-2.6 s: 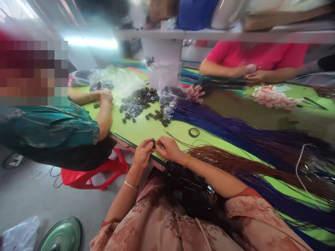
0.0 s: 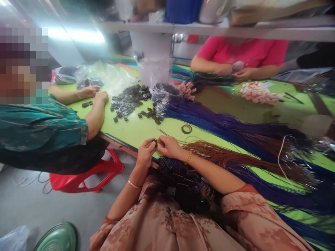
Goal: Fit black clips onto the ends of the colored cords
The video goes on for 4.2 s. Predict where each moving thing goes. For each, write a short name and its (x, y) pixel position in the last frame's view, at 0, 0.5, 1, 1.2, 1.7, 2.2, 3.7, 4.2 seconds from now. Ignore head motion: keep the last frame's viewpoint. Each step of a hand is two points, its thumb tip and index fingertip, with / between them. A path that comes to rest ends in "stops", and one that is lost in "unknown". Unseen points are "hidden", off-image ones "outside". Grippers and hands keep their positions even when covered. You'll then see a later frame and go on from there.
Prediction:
left hand: (156, 142)/(154, 140) (154, 142)/(153, 139) (155, 143)/(155, 140) (155, 142)/(154, 140) (156, 141)/(155, 139) (156, 142)/(155, 139) (161, 144)/(160, 140) (209, 198)/(205, 174)
right hand: (158, 145)/(159, 146) (168, 133)/(168, 134) (169, 132)/(168, 133) (165, 130)/(164, 131) (162, 140)/(163, 142) (161, 142)/(163, 144) (164, 138)/(164, 141) (157, 142)/(157, 144)

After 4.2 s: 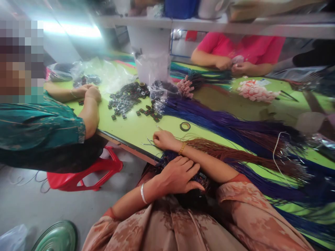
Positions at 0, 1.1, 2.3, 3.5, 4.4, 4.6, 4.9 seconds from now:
small black clip: hidden (141, 122) (144, 142) (146, 146) (148, 143) stops
left hand: (206, 193)/(203, 170) (140, 123)/(142, 120) (143, 141)/(144, 137) (147, 146)/(145, 142) (148, 142)/(147, 139) stops
right hand: (156, 139)/(155, 141) (152, 145)/(148, 143) (150, 144)/(152, 149) (154, 138)/(155, 141) (153, 140)/(154, 141) (153, 143)/(154, 144) (153, 144)/(154, 145)

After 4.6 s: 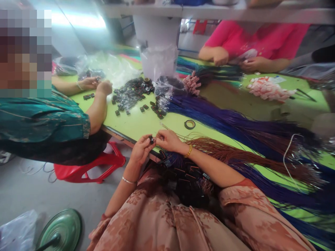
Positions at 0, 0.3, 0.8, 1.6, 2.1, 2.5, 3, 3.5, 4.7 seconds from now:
small black clip: (152, 140) (151, 141) (153, 141) (155, 140) (155, 139) (156, 138) (157, 138) (159, 139) hidden
left hand: (151, 140)/(151, 136) (151, 140)/(150, 136) (153, 141)/(150, 137) (155, 140)/(152, 137) (156, 139)/(153, 136) (156, 137)/(155, 135) (156, 137)/(155, 134) (159, 138)/(156, 136) (172, 145)/(176, 139)
right hand: (157, 140)/(158, 142) (157, 142)/(158, 143) (156, 142)/(157, 143) (168, 129)/(168, 130) (166, 129)/(166, 129) (163, 131)/(162, 133) (161, 137)/(163, 139) (162, 138)/(162, 139) (153, 143)/(154, 146)

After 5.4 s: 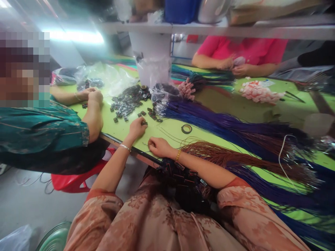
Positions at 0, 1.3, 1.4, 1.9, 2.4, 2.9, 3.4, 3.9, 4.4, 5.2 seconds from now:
small black clip: (144, 123) (144, 139) (145, 139) (145, 140) (145, 141) (145, 142) (145, 143) (149, 141) (151, 143) (153, 143)
left hand: (146, 125)/(146, 122) (144, 141)/(144, 134) (144, 142)/(144, 133) (145, 142)/(145, 134) (147, 143)/(146, 136) (146, 144)/(145, 137) (146, 144)/(146, 138) (150, 142)/(150, 136) (151, 143)/(151, 137) (155, 143)/(153, 139)
right hand: (152, 146)/(149, 147) (151, 139)/(153, 143) (151, 139)/(153, 143) (150, 140)/(152, 144) (150, 143)/(150, 145) (155, 136)/(154, 138) (157, 142)/(156, 142) (156, 144)/(157, 146) stops

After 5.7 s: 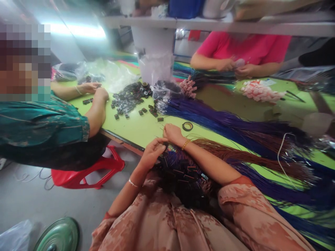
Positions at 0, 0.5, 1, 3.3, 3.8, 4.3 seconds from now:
small black clip: (164, 144) (165, 145) (154, 139) hidden hidden hidden
small black clip: (160, 119) (160, 119) (160, 119) (160, 119) (150, 111) (144, 133)
left hand: (167, 148)/(168, 142) (166, 145)/(164, 143) (154, 136)/(153, 134) (160, 122)/(162, 120) (153, 116)/(153, 111) (143, 133)/(143, 128)
right hand: (166, 130)/(165, 130) (162, 131)/(162, 132) (160, 139)/(161, 141) (149, 145)/(150, 145) (151, 139)/(150, 140) (150, 137)/(151, 140)

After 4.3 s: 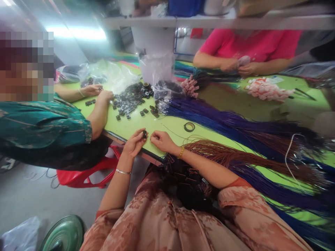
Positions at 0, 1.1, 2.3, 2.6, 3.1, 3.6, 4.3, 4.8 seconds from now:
small black clip: (144, 135) (147, 140) (147, 139) (148, 139) (149, 140) (148, 141) (152, 140) (153, 141)
left hand: (144, 135)/(144, 129) (147, 139)/(146, 134) (147, 140)/(145, 135) (149, 139)/(146, 135) (149, 140)/(147, 136) (148, 140)/(147, 136) (151, 140)/(151, 136) (152, 141)/(152, 136)
right hand: (151, 138)/(152, 141) (152, 141)/(152, 143) (152, 141)/(152, 143) (152, 140)/(152, 143) (154, 138)/(154, 141) (160, 137)/(160, 137) (158, 142)/(159, 144) (157, 143)/(159, 145)

